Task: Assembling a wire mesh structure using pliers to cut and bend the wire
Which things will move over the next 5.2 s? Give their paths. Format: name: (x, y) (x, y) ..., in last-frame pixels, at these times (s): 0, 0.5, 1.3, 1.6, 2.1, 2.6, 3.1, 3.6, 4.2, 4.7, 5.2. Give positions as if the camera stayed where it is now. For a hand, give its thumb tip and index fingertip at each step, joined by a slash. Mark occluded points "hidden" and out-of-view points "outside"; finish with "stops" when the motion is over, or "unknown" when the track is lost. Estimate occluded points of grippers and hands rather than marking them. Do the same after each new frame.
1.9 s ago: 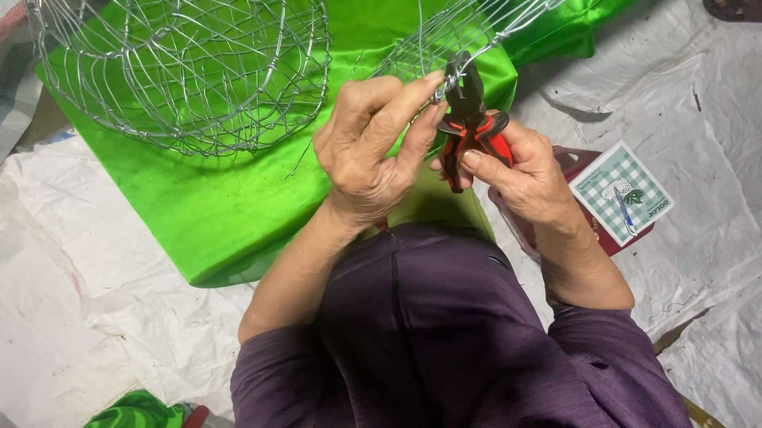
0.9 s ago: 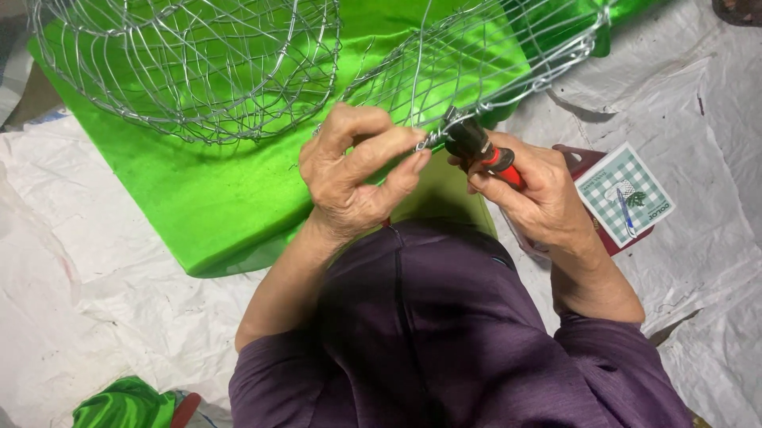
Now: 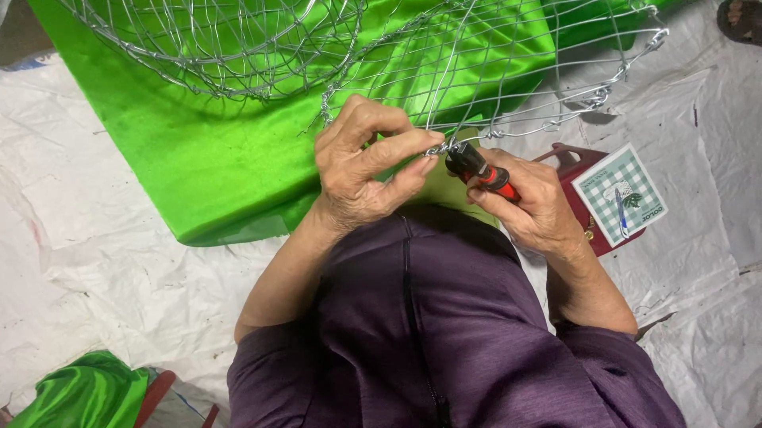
red and black pliers: (480, 172) (498, 161) (493, 145) (492, 145) (481, 151) (491, 144) (507, 147) (493, 154) (474, 153) (487, 154) (489, 147)
flat round wire mesh panel: (494, 59) (494, 51) (494, 28) (493, 28) (490, 27) (494, 29) (508, 29) (513, 31) (491, 22) stops
left hand: (433, 148)/(436, 134) (449, 140)/(450, 123) (462, 122)/(459, 103) (465, 120)/(462, 102) (452, 119)/(451, 97) (461, 123)/(458, 101) (477, 124)/(475, 104) (468, 125)/(469, 110) (453, 115)/(451, 99) (462, 120)/(458, 105) (456, 117)/(456, 104)
right hand: (471, 191)/(471, 187) (483, 176)/(488, 142) (473, 163)/(490, 123) (472, 165)/(484, 129) (466, 173)/(470, 165) (473, 165)/(486, 137) (500, 153)/(508, 136) (475, 178)/(463, 175) (461, 179)/(464, 189) (470, 179)/(474, 190) (473, 172)/(470, 180)

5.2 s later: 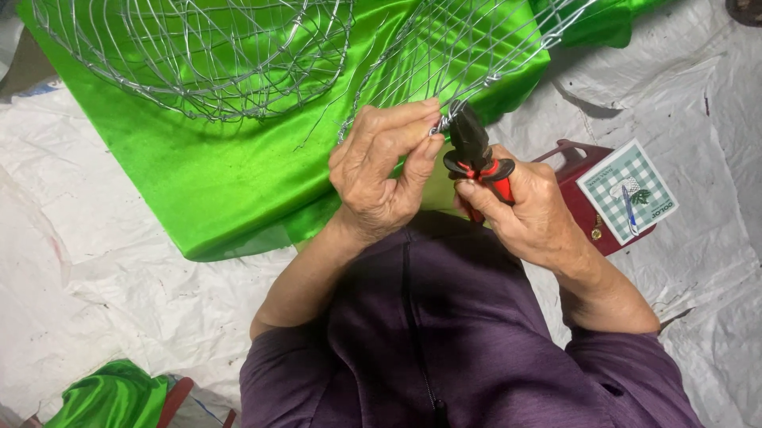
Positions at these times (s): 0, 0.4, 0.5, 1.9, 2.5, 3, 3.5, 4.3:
red and black pliers: (476, 160) (452, 145) (451, 143) (454, 144) (499, 165) (547, 107) (613, 137) (560, 47)
flat round wire mesh panel: (464, 45) (467, 6) (462, 4) (453, 12) (501, 22) hidden hidden (472, 36)
left hand: (436, 138)/(436, 124) (425, 119)/(425, 107) (423, 117)/(423, 104) (413, 118)/(417, 112) (463, 144)/(463, 114) outside outside (492, 92)/(482, 80)
right hand: (461, 186)/(460, 194) (441, 163)/(444, 164) (440, 163)/(444, 161) (440, 169)/(435, 157) (483, 203)/(455, 187) (527, 137)/(506, 129) (586, 155)/(568, 130) (539, 49)/(531, 44)

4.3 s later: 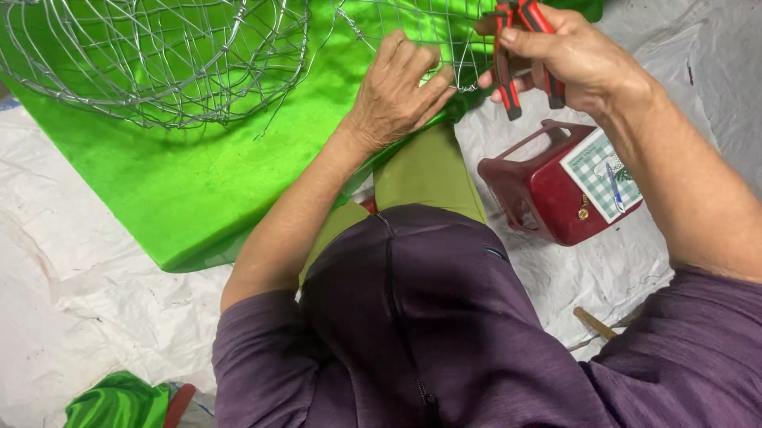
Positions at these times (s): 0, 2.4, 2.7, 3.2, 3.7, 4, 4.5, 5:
red and black pliers: (520, 30) outside outside (496, 3) (448, 132) (439, 146) (429, 152) (428, 168)
flat round wire mesh panel: (429, 24) hidden hidden outside (449, 20) (439, 42) (439, 56) (438, 66)
right hand: (499, 33)/(491, 28) outside outside outside (427, 111)/(434, 102) (422, 132)/(428, 118) (419, 146)/(418, 122) (423, 167)/(419, 143)

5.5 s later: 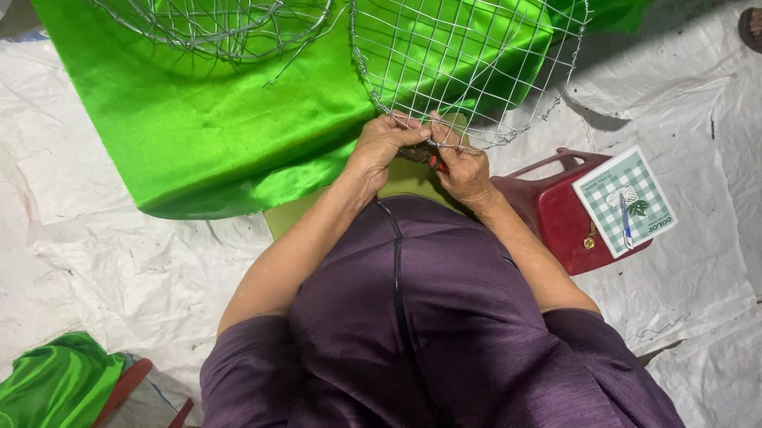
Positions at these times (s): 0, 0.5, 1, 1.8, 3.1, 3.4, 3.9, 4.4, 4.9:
red and black pliers: (431, 158) (435, 162) (540, 125) (576, 87) (590, 65) (591, 65) (584, 62) (463, 147) (441, 114)
flat round wire mesh panel: (464, 50) (457, 40) (458, 41) (489, 48) (480, 40) (475, 44) (464, 30) (349, 13) (244, 37)
left hand: (429, 134)/(418, 125) (417, 108)/(403, 100) (410, 103)/(394, 94) (410, 91)/(392, 82) (394, 89)/(387, 83) (401, 92)/(404, 60) (415, 56)/(414, 16) (383, 27)/outside (365, 61)/(334, 17)
right hand: (430, 154)/(431, 127) (439, 157)/(437, 138) (547, 117)/(524, 114) (567, 74)/(573, 60) (577, 58)/(577, 42) (580, 58)/(580, 42) (610, 46)/(578, 30) (447, 166)/(425, 168) (422, 133)/(410, 126)

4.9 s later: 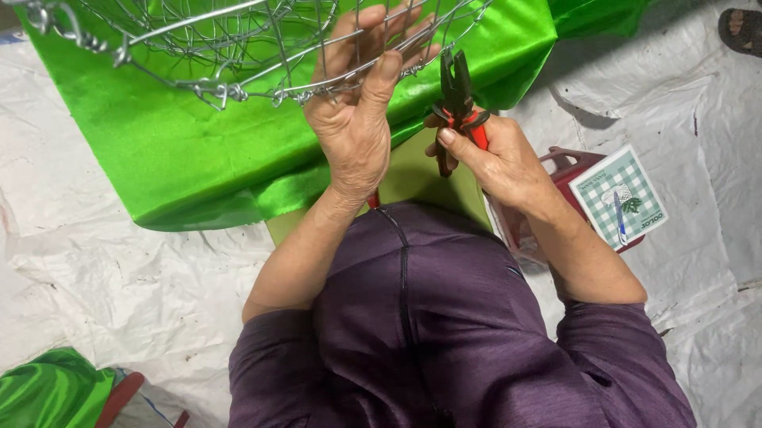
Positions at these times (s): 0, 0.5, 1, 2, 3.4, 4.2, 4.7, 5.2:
red and black pliers: (460, 114) (458, 112) (460, 114) (469, 115) (488, 90) (512, 76) (508, 72) (505, 78)
flat round wire mesh panel: (268, 36) (265, 50) (272, 68) (333, 35) (399, 14) outside outside outside
left hand: (393, 60)/(364, 15) (393, 65)/(373, 20) (404, 73)/(398, 43) (401, 51)/(379, 7) (408, 17)/outside outside outside outside
right hand: (441, 134)/(426, 126) (438, 131)/(429, 139) (441, 131)/(432, 131) (454, 134)/(437, 136) (493, 112)/(494, 94) (496, 92)/(487, 90) (491, 84)/(488, 90) (485, 94)/(480, 100)

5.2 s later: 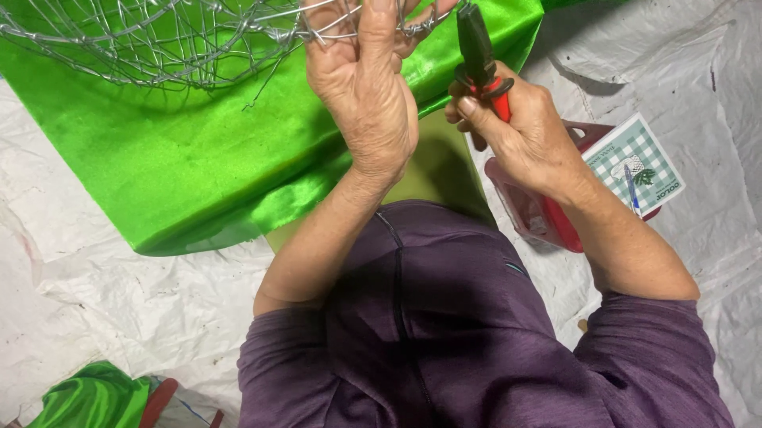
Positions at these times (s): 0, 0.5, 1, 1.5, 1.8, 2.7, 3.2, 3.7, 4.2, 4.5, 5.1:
red and black pliers: (481, 77) (468, 79) (470, 78) (514, 52) (531, 63) (486, 90) (500, 85) (531, 64) (563, 61) (514, 123) (508, 134)
flat round wire mesh panel: (333, 14) (298, 24) (289, 27) (378, 11) (407, 5) (324, 16) (329, 18) (400, 11) (451, 11) (409, 7) (413, 10)
left hand: outside (396, 6)/outside (399, 12)/outside (417, 3)/outside outside outside (409, 5)/outside (407, 0)/outside (428, 4)/outside (403, 0)/outside (391, 1)/outside
right hand: (461, 97)/(458, 102) (447, 103)/(431, 102) (443, 94)/(438, 104) (508, 62)/(517, 46) (506, 79)/(503, 80) (458, 110)/(451, 102) (470, 93)/(478, 103) (551, 65)/(545, 56) (542, 79)/(533, 76) (498, 149)/(461, 144) (509, 171)/(460, 176)

